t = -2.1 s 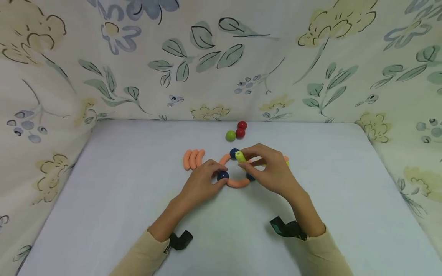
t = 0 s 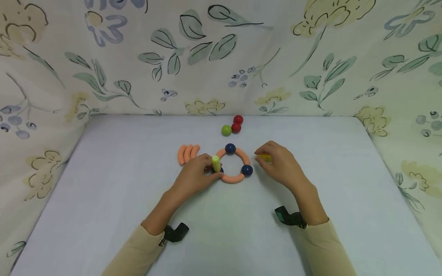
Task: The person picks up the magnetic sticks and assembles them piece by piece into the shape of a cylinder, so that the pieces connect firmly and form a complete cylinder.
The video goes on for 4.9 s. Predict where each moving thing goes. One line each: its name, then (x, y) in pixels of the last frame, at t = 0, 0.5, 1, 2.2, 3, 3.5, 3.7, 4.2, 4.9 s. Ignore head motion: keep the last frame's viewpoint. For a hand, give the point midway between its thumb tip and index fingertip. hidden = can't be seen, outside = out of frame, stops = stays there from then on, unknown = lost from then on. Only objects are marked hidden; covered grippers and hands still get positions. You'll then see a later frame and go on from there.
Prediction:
yellow straight magnetic stick: (266, 157) (266, 158) (265, 162) (236, 137) stops
right hand: (256, 157) (265, 160) (263, 162) (234, 136) (232, 138) (232, 138) (234, 140) (256, 150) (262, 155)

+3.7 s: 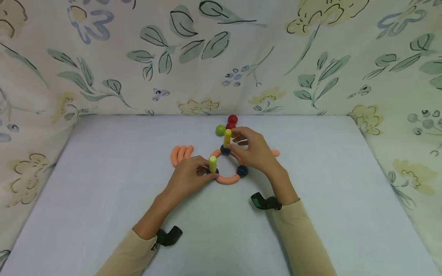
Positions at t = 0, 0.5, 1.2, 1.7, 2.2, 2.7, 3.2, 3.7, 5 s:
peach straight magnetic stick: (274, 153) (268, 154) (260, 155) (258, 148) (254, 157) (247, 161) stops
right hand: (228, 140) (251, 150) (257, 155) (256, 148) (253, 158) (245, 164) (244, 170) (245, 170) (236, 134)

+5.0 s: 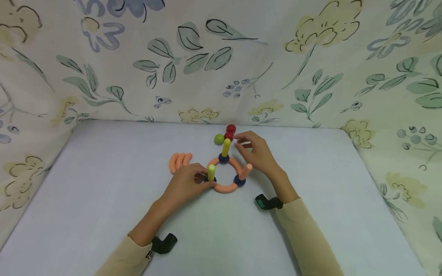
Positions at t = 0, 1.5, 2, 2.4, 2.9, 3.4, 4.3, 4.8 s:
green magnetic ball: (219, 140) (219, 140) (218, 139) (218, 139) (217, 140) (193, 150) stops
red magnetic ball: (229, 136) (229, 136) (229, 136) (229, 136) (229, 136) (230, 138) (231, 141) (236, 147)
right hand: (234, 142) (220, 131) (218, 137) (218, 140) (220, 136) (217, 135) (226, 141) (232, 151)

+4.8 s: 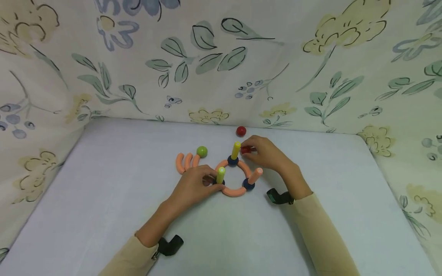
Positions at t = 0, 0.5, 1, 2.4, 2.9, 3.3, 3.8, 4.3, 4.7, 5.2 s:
red magnetic ball: (246, 150) (254, 155) (260, 146) (223, 165) stops
right hand: (242, 153) (252, 157) (259, 149) (221, 171) (240, 157) (255, 144) (250, 132) (245, 128) (239, 131) (240, 135)

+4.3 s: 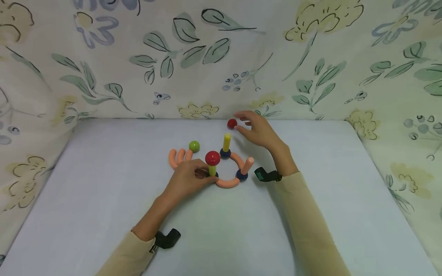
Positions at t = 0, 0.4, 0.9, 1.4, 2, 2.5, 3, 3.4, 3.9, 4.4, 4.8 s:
right hand: (235, 121) (229, 125) (231, 129) (234, 130) (232, 129) (228, 134) (235, 132) (251, 163) (243, 177) stops

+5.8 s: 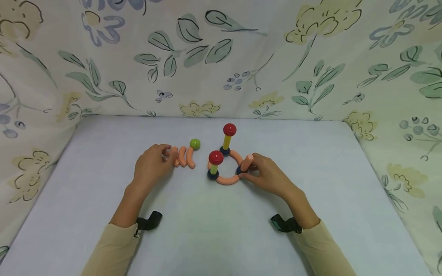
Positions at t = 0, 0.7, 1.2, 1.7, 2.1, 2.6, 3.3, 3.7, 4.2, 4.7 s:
light green straight magnetic stick: (214, 168) (214, 168) (214, 168) (214, 168) (214, 168) (214, 168) (214, 168) (215, 168) (217, 171) (228, 182)
yellow straight magnetic stick: (227, 141) (227, 141) (227, 141) (227, 141) (227, 141) (227, 141) (227, 141) (225, 140) (223, 142) (215, 151)
peach straight magnetic stick: (247, 163) (247, 163) (247, 163) (247, 163) (247, 163) (247, 163) (247, 163) (247, 160) (248, 159) (245, 153)
red magnetic ball: (215, 158) (215, 158) (215, 158) (215, 158) (215, 158) (215, 158) (215, 158) (217, 157) (219, 160) (232, 171)
red magnetic ball: (229, 130) (229, 130) (229, 130) (229, 130) (229, 130) (229, 130) (229, 130) (227, 129) (226, 130) (216, 141)
peach curved magnetic stick: (173, 156) (168, 157) (160, 151) (197, 128) (209, 135) (211, 136) (212, 139) (212, 138) (213, 142) (213, 159)
left hand: (170, 150) (168, 156) (164, 147) (202, 125) (212, 132) (213, 133) (212, 135) (214, 138) (220, 153) (212, 162)
right hand: (241, 176) (241, 175) (240, 175) (240, 175) (240, 176) (240, 175) (240, 174) (242, 172) (242, 171) (240, 165)

